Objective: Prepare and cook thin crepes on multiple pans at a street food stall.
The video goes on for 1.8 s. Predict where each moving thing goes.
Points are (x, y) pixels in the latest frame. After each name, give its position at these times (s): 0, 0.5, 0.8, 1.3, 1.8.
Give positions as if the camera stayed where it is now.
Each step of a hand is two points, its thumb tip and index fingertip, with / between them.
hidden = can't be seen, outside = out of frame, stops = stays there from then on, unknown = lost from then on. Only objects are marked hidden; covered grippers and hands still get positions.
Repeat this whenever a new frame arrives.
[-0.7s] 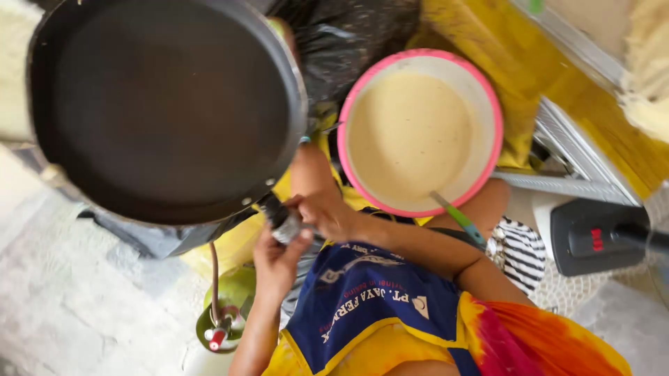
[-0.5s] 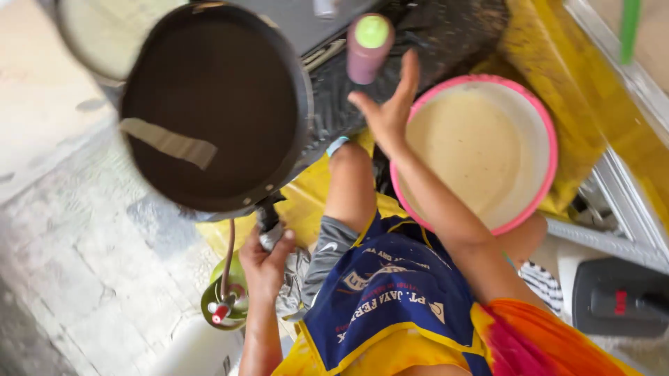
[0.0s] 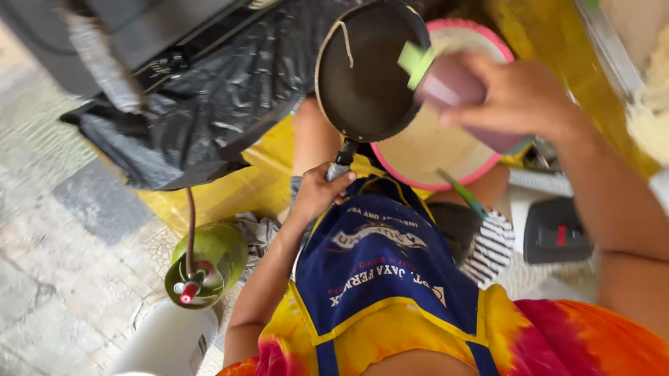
black frying pan: (371, 71) (454, 104) (438, 84) (254, 38) (391, 77)
purple squeeze bottle with green cap: (465, 96) (521, 130) (534, 131) outside outside
left hand: (354, 176)/(342, 185) (408, 186)/(397, 190) (397, 178)/(382, 185) (304, 182)/(298, 192) (356, 183)/(338, 195)
right hand: (444, 116)/(458, 59) (501, 153)/(527, 112) (505, 141)/(532, 99) (384, 1)/outside (454, 174)/(462, 169)

